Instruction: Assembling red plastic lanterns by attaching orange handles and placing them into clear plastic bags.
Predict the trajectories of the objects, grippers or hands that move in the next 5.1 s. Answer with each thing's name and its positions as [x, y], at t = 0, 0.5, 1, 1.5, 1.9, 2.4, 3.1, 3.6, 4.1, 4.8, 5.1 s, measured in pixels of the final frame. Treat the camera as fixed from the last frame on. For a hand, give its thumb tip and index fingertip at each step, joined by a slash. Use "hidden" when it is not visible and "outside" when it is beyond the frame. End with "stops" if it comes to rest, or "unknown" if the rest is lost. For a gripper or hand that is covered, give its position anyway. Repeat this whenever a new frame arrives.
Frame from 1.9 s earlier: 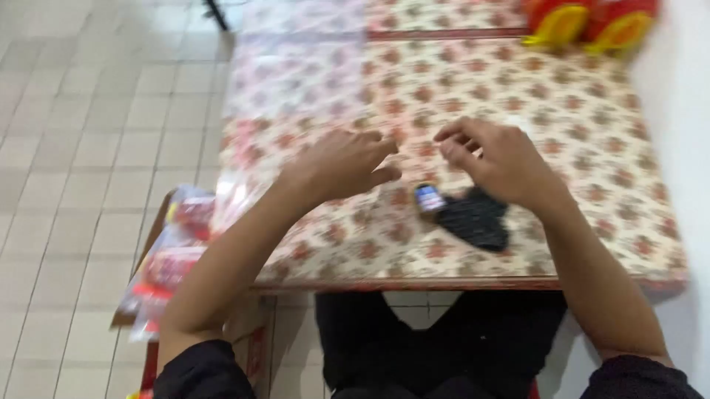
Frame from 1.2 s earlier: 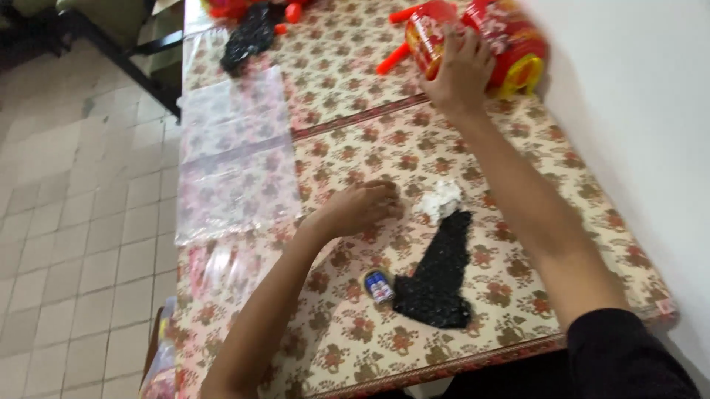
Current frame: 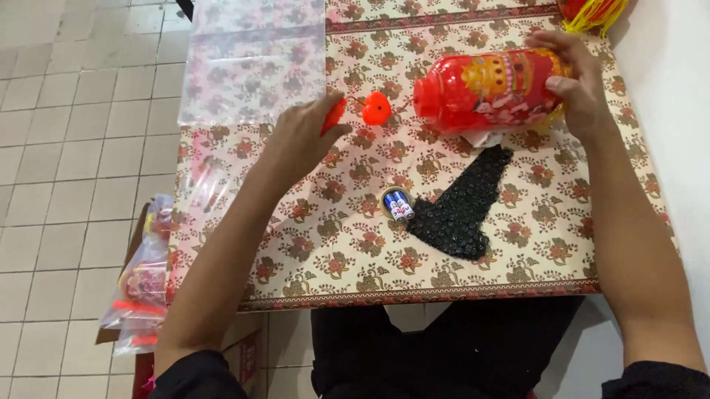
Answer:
red plastic lantern: [494, 91] [504, 76] stops
orange handle tube: [331, 116] [394, 175] [390, 175] [391, 169] [386, 169] [390, 180] [392, 186] [379, 142] [389, 168] [394, 173] [399, 172]
orange handle cap: hidden [421, 171] [419, 166] [427, 156] [429, 157] [420, 162] [442, 147] [426, 185] stops
blue and white battery: [393, 206] [393, 206] [393, 206] [393, 206] [393, 206] [393, 206] [393, 206] [393, 206] [401, 204] [420, 168] hidden
blue and white battery: [402, 203] [402, 203] [402, 203] [402, 203] [402, 203] [402, 203] [402, 203] [402, 203] [407, 202] [433, 174] [445, 162]
left hand: [346, 125]/[344, 104] [402, 176]/[418, 145] [403, 176]/[395, 169] [404, 170]/[401, 158] [409, 173]/[404, 160] [405, 171]/[396, 167] [417, 200]/[403, 183] [396, 147]/[388, 130] [410, 176]/[408, 155] [410, 181]/[415, 162] [413, 181]/[418, 160]
right hand: [550, 76]/[539, 39] [404, 184]/[410, 158] [419, 172]/[422, 170] [427, 164]/[427, 168] [423, 164]/[426, 171] [416, 169]/[427, 179] [433, 165]/[439, 165] [405, 214]/[393, 180] [408, 212]/[403, 203] [427, 172]/[425, 158] [440, 173]/[446, 159]

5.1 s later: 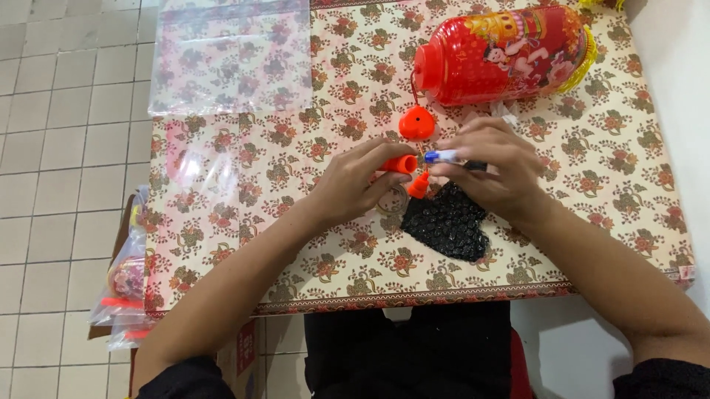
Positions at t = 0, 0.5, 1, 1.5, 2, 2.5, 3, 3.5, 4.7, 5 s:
orange handle tube: [393, 164] [394, 164] [383, 156] [386, 156] [384, 150] [393, 153] [396, 159] [391, 163] [386, 159] [395, 154]
orange handle cap: [418, 186] [418, 186] [418, 186] [425, 156] [423, 139] [419, 153] [421, 157] [416, 157] [434, 149] [428, 143]
blue and white battery: [442, 156] [410, 163] [407, 156] [405, 150] [402, 143] hidden hidden hidden hidden hidden
left hand: [406, 178]/[412, 155] [407, 177]/[418, 153] [396, 162]/[407, 140] [400, 166]/[402, 145] [396, 160]/[396, 139] [397, 158]/[402, 141] [403, 169]/[404, 148] [402, 176]/[404, 152] [403, 169]/[390, 150] [398, 157]/[385, 165]
right hand: [436, 169]/[442, 154] [412, 190]/[416, 169] [418, 187]/[414, 172] [434, 151]/[454, 151] [430, 146]/[427, 131] [418, 162]/[416, 150] [414, 166]/[414, 150] [416, 166]/[413, 152] [418, 157]/[423, 144] [416, 154]/[417, 137]

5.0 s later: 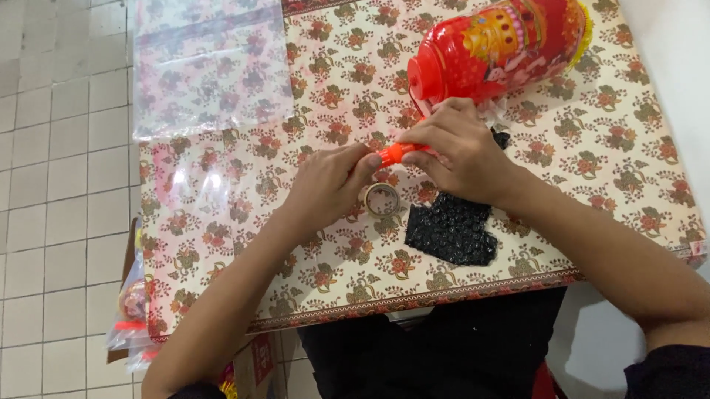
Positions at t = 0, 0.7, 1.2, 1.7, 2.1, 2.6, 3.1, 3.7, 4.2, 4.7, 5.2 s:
red plastic lantern: [499, 48] [499, 48] [499, 48] [499, 48] [499, 48] [499, 48] [490, 79] [485, 65] [418, 118] [428, 108] [474, 50]
orange handle tube: [379, 160] [373, 163] [377, 168] [376, 157] [382, 159] [384, 158] [339, 112] [327, 118] [325, 119] [336, 126] [342, 140]
orange handle cap: [402, 151] [402, 155] [400, 161] [405, 150] [410, 155] [406, 150] [351, 88] [324, 79] [329, 92] [341, 96] [364, 133]
left hand: [382, 163]/[371, 171] [385, 173]/[375, 155] [386, 175]/[374, 166] [384, 169]/[374, 156] [373, 158]/[372, 148] [386, 170]/[379, 150] [339, 130]/[340, 107] [325, 128]/[337, 98] [312, 132]/[341, 115] [329, 132]/[352, 115] [351, 145]/[344, 138]
right hand: [400, 158]/[400, 140] [397, 157]/[411, 141] [399, 161]/[414, 149] [405, 152]/[415, 135] [417, 139]/[428, 153] [405, 149]/[416, 137] [467, 87]/[503, 6] [500, 74]/[499, 9] [471, 120]/[421, 68] [476, 120]/[426, 67] [451, 79]/[494, 7]

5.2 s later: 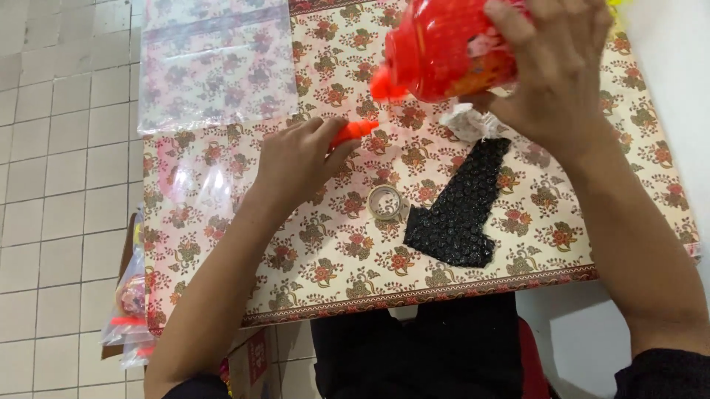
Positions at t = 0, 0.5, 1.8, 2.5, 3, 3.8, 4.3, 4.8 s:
orange handle tube: [344, 134] [366, 153] [382, 150] [381, 149] [375, 156] [373, 145] [378, 156] [359, 131]
orange handle cap: [365, 127] [387, 148] [403, 146] [410, 143] [409, 147] [410, 145] [401, 172] [401, 172]
blue and white battery: hidden hidden hidden hidden hidden [387, 142] [398, 156] [386, 203]
left hand: [353, 139]/[345, 133] [373, 162]/[369, 142] [381, 158]/[374, 148] [381, 161]/[373, 146] [390, 168]/[370, 149] [380, 160]/[373, 144] [387, 161]/[382, 152] [361, 135]/[356, 127]
right hand: [452, 77]/[496, 5] [436, 112]/[442, 43] [401, 162]/[415, 134] [403, 159]/[412, 130] [394, 164]/[408, 138] [398, 156]/[412, 133] [401, 152]/[400, 152] [394, 201]/[390, 190]

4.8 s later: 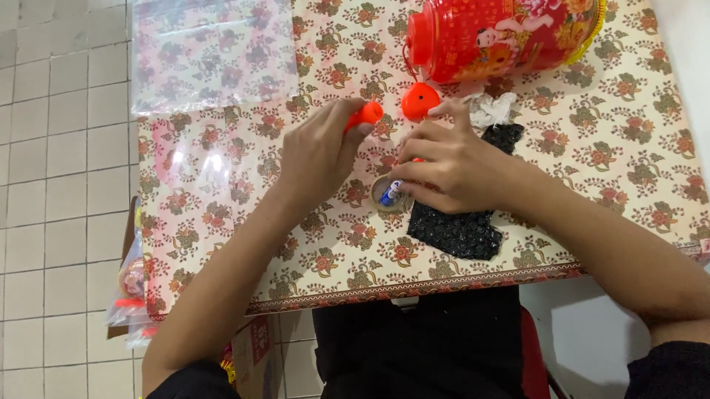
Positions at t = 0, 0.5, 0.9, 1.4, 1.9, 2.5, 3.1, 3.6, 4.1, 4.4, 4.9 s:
orange handle tube: [364, 115] [354, 131] [370, 133] [348, 103] [363, 118] [376, 138] [382, 139] [376, 142] stops
orange handle cap: [418, 162] [418, 162] [418, 162] [418, 162] [418, 162] [393, 166] [402, 140] [397, 145] [405, 138] [410, 142] [411, 136]
blue and white battery: hidden hidden [411, 125] [391, 178] [382, 188] stops
left hand: [366, 120]/[361, 111] [389, 136]/[393, 143] [387, 140]/[378, 116] [347, 112]/[347, 105] [367, 126]/[362, 116] [381, 150]/[380, 129] [381, 146]/[387, 128] [387, 153]/[382, 126] [387, 152]/[379, 126] [392, 156]/[376, 139] [392, 156]/[370, 138]
right hand: [400, 190]/[396, 179] [396, 173]/[394, 134] [412, 135]/[410, 123] [397, 178]/[403, 165] [397, 173]/[384, 151] [405, 169]/[404, 153] [403, 145]/[405, 132] [408, 146]/[413, 137] [411, 135]/[417, 123] [407, 140]/[415, 127] [415, 129]/[420, 122]

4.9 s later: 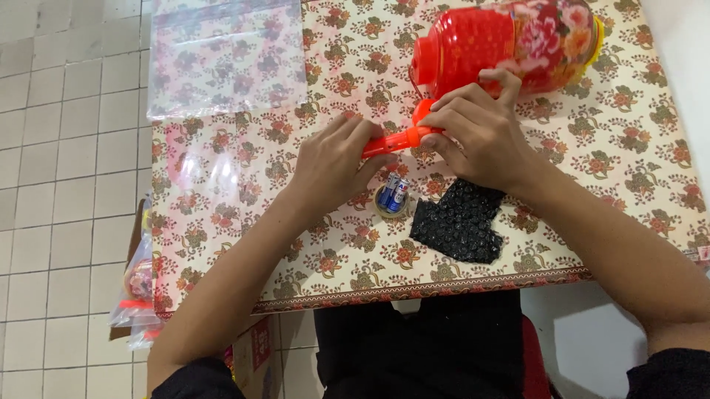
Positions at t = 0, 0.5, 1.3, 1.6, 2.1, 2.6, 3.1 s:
red plastic lantern: [506, 50] [506, 50] [506, 50] [497, 60] [440, 66] [397, 101] [367, 88]
orange handle tube: [382, 145] [381, 143] [380, 144] [337, 100] [319, 104] [300, 109] [268, 94]
orange handle cap: [417, 136] [418, 136] [417, 145] [359, 82] [292, 77] [263, 87] [234, 78]
crumpled white tissue: [494, 112] [494, 112] [494, 112] [494, 112] [494, 112] [473, 115] [459, 117]
left hand: [397, 159]/[376, 142] [396, 158]/[379, 140] [375, 133]/[382, 135] [345, 103]/[338, 84] [372, 144]/[345, 76] [352, 116]/[326, 100] [296, 86]/[287, 86]
right hand: [419, 135]/[424, 128] [419, 131]/[427, 129] [435, 132]/[433, 131] [486, 85]/outside [425, 101]/[474, 26] [413, 139]/[429, 71] [446, 136]/[468, 105]

